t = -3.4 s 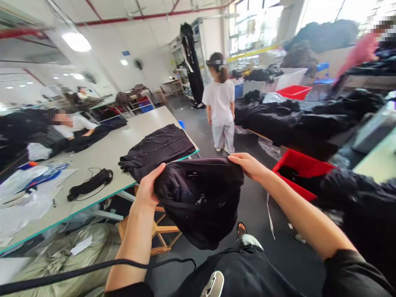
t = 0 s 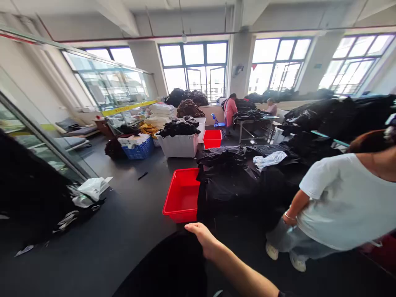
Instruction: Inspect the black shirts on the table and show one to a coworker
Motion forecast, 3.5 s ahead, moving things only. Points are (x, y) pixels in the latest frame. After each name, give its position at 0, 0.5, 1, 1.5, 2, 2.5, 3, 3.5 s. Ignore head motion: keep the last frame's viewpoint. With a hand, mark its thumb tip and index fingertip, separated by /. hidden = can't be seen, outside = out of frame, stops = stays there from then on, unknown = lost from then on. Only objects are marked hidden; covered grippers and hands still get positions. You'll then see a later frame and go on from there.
black shirt: (170, 268) (151, 227) (163, 215) (169, 206) (165, 205) (159, 212) (162, 211) (159, 212)
right hand: (184, 227)/(190, 234) (187, 187)/(183, 192) (189, 187)/(189, 191) (187, 184)/(187, 184) (170, 186)/(172, 196) (175, 200)/(174, 205) (179, 197)/(181, 202) (171, 198)/(169, 195)

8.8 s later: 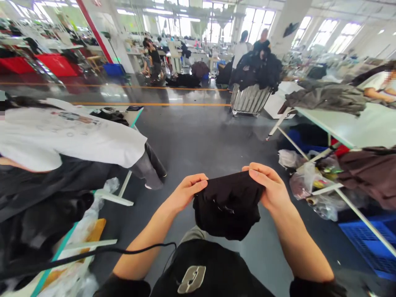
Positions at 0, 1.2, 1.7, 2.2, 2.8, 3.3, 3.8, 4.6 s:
black shirt: (228, 205) (212, 66) (211, 58) (211, 49) (207, 49) (207, 46) (206, 47) (203, 51)
left hand: (209, 183)/(205, 191) (209, 69)/(209, 72) (210, 56)/(209, 60) (209, 46)/(208, 48) (206, 41)/(206, 42) (205, 39)/(204, 40) (201, 43)/(200, 44) unknown
right hand: (249, 172)/(254, 180) (212, 54)/(215, 59) (214, 49)/(215, 53) (213, 44)/(214, 47) (209, 52)/(210, 53) (209, 48)/(209, 51) (205, 44)/(205, 47) (200, 44)/(200, 47)

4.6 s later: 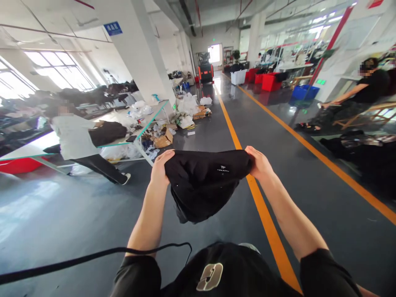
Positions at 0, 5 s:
right hand: (246, 148)/(250, 154) (258, 138)/(258, 141)

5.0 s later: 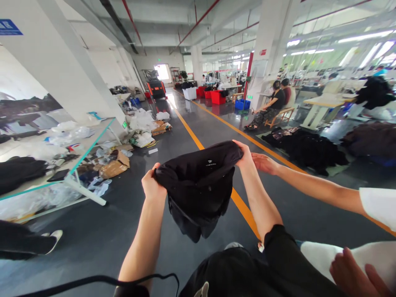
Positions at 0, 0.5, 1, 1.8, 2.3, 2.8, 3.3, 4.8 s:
black shirt: (198, 188) (193, 188) (194, 192) (222, 176) (225, 189) (223, 185) (230, 192) (234, 185)
left hand: (156, 167)/(157, 166) (152, 166)/(150, 170) (165, 169)/(163, 169) (193, 167)/(195, 165) (197, 167)/(198, 165) (195, 174)/(197, 172) (203, 178)/(204, 176) (216, 180)/(215, 178)
right hand: (234, 140)/(234, 143) (291, 171)/(290, 170) unknown

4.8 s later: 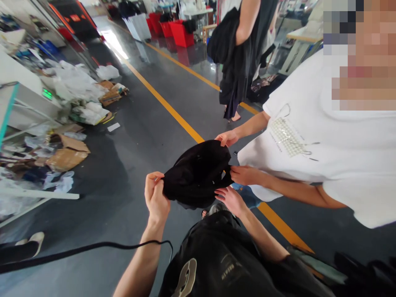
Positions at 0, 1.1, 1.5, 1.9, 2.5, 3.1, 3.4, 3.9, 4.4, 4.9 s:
black shirt: (197, 175) (198, 187) (201, 191) (204, 188) (201, 185) (198, 188) (199, 182) (203, 176) (212, 174) (220, 181)
left hand: (164, 181)/(163, 178) (168, 195)/(166, 192) (169, 192)/(167, 188) (171, 187)/(169, 183) (174, 189)/(171, 184) (172, 185)/(169, 182) (168, 177)/(165, 172) (176, 159)/(175, 154) (188, 158)/(186, 152) (199, 167)/(198, 162)
right hand: (228, 187)/(223, 191) (229, 176)/(224, 176) (223, 201)/(217, 201) (225, 193)/(221, 186) (204, 192)/(198, 179) (206, 183)/(201, 174) (219, 182)/(217, 175) (209, 188)/(211, 183) (230, 181)/(227, 177) (244, 178)/(241, 174)

